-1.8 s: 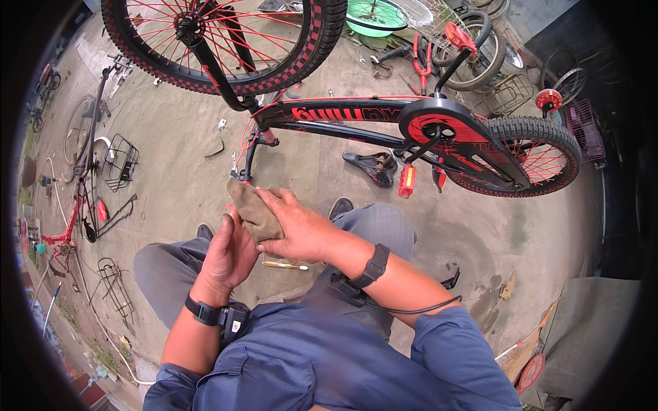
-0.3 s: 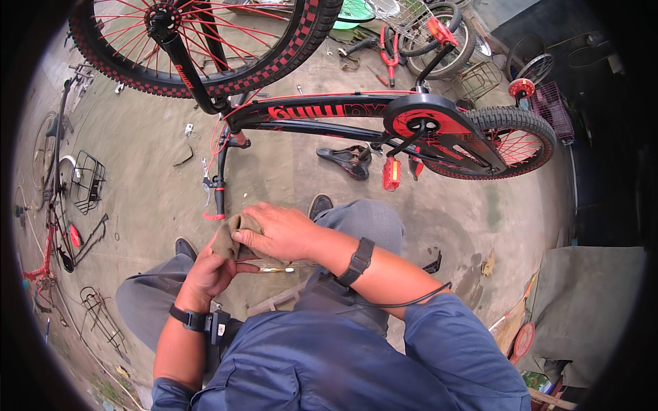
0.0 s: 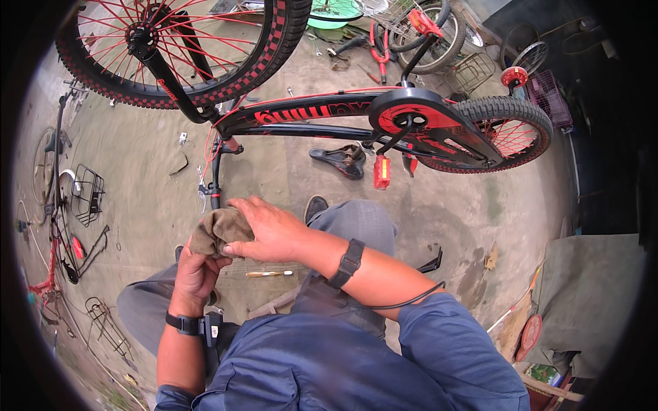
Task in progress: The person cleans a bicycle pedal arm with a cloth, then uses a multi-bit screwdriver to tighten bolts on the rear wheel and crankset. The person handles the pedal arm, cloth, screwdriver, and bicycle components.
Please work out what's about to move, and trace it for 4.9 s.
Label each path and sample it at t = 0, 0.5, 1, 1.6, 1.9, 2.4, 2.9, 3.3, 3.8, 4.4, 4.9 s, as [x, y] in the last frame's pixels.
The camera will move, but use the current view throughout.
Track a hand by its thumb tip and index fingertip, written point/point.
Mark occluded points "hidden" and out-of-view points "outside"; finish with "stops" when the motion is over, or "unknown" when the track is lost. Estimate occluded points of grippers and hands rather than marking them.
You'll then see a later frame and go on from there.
brown cloth rag: [219, 232] [247, 231] [250, 237] [235, 234] [232, 232] [350, 214] [405, 264] [393, 268] stops
left hand: [207, 244]/[213, 220] [246, 263]/[244, 232] [229, 254]/[243, 226] [228, 237]/[242, 228] [221, 233]/[238, 227] [215, 242]/[228, 240] [218, 245]/[228, 245] stops
right hand: [230, 250]/[234, 200] [235, 226]/[235, 190] [235, 222]/[235, 207] [226, 253]/[221, 199] [237, 261]/[220, 200] [325, 173]/[317, 157] [401, 245]/[408, 236] [395, 213]/[395, 209] [381, 164]/[372, 167] [376, 168]/[369, 166] [376, 169]/[369, 166]

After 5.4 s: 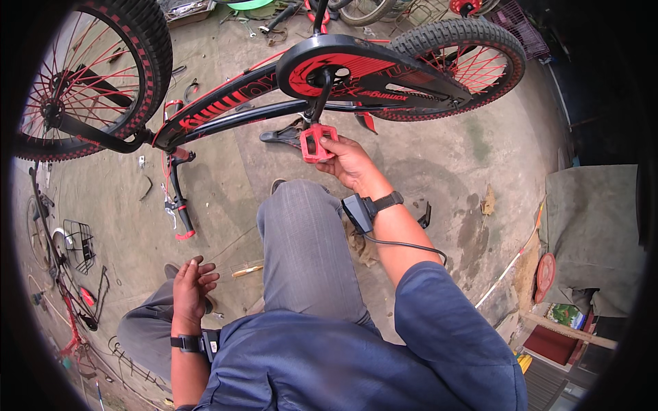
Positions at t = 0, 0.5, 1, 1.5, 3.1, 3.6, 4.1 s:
red bicycle pedal: [319, 144] [319, 144] [320, 143] [320, 143] [321, 143] [320, 142] [296, 150]
left hand: [192, 260]/[201, 257] [193, 261]/[201, 257] [189, 260]/[198, 257] [152, 262]/[161, 257] unknown
right hand: [323, 138]/[315, 136] [324, 135]/[319, 136] [353, 138]/[353, 139] [346, 187]/[347, 188] [339, 157]/[334, 160] [335, 160]/[334, 162] [308, 148]/[309, 148]

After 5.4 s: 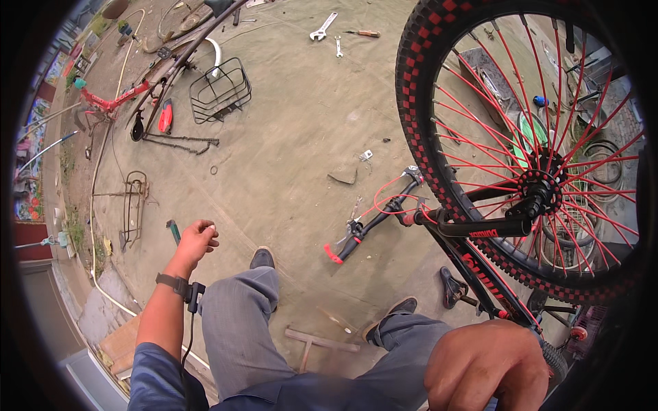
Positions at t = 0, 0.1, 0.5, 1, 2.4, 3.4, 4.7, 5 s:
screwdriver with red and white striped handle: [364, 34] [364, 34] [364, 34] [364, 34] [364, 34] [316, 22] stops
left hand: [212, 230]/[214, 228] [214, 223]/[217, 222] [163, 277]/[171, 278] [95, 206]/[105, 212] [202, 39]/[201, 46] [199, 55]/[203, 65] [195, 63]/[199, 73] [192, 67]/[198, 75]

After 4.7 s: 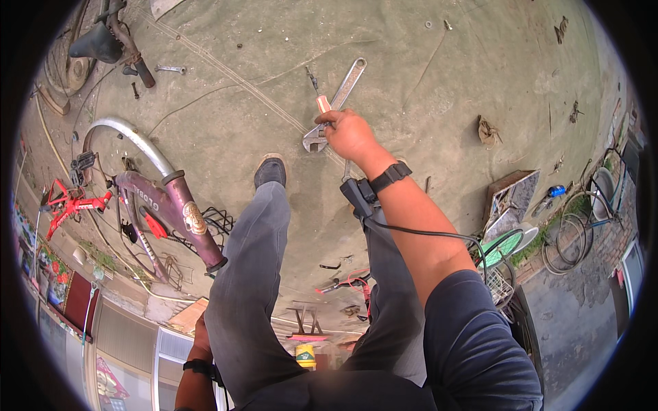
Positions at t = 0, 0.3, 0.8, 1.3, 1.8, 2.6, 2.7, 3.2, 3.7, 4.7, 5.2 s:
screwdriver with red and white striped handle: [321, 100] [320, 100] [321, 102] [321, 105] [325, 190] outside outside outside outside [307, 399] [285, 395]
right hand: [328, 129]/[319, 122] [326, 130]/[317, 123] [327, 132]/[318, 125] [328, 136]/[320, 128] [343, 223]/[339, 188] outside outside outside outside [284, 410]/[287, 404] [282, 399]/[282, 394]

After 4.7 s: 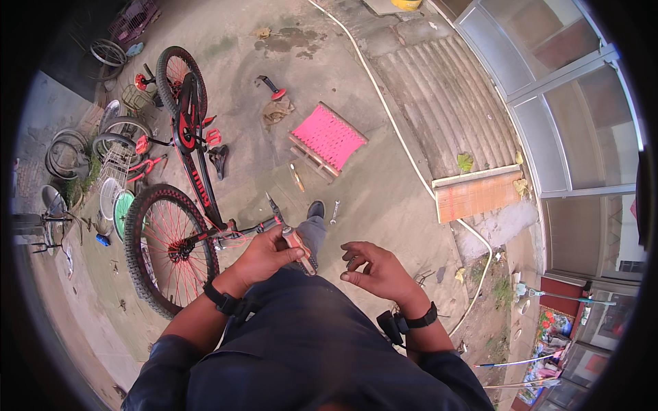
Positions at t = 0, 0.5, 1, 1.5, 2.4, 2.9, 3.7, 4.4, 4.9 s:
screwdriver with red and white striped handle: [292, 237] [398, 145] [449, 142] [428, 144] [367, 67] [282, 25] [237, 54] [232, 79] [222, 78]
folding stool with pink woven seat: [327, 139] [327, 139] [327, 139] [327, 139] [283, 150] [317, 163] [318, 59] [302, 67] [285, 77]
left hand: [300, 251]/[301, 240] [408, 156]/[405, 148] [360, 159]/[355, 166] [333, 182]/[321, 193] [289, 181]/[292, 185] [336, 190]/[333, 200] [338, 75]/[338, 80] [314, 112]/[318, 120] [246, 141]/[245, 148]
right hand: [344, 278]/[346, 248] [395, 178]/[394, 169] [451, 156]/[452, 154] [432, 157]/[434, 157] [376, 73]/[377, 74] [292, 27]/[293, 30] [246, 48]/[246, 51] [239, 70]/[238, 75] [233, 71]/[231, 76]

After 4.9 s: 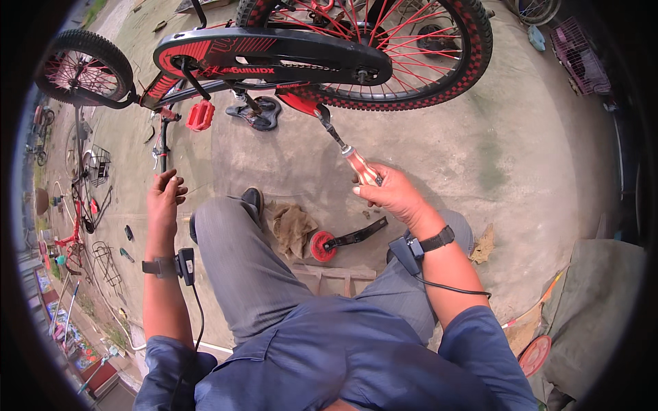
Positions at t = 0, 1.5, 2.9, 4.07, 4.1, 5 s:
screwdriver with red and white striped handle: [352, 156] [364, 144] [369, 139] [366, 138] stops
left hand: [176, 179]/[178, 173] [365, 117]/[369, 119] [371, 108]/[371, 120] [370, 107]/[369, 122] stops
right hand: [355, 189]/[354, 179] [358, 157]/[350, 161] [376, 142]/[354, 152] [359, 149]/[357, 151] [359, 149]/[356, 151] [363, 143]/[352, 153]

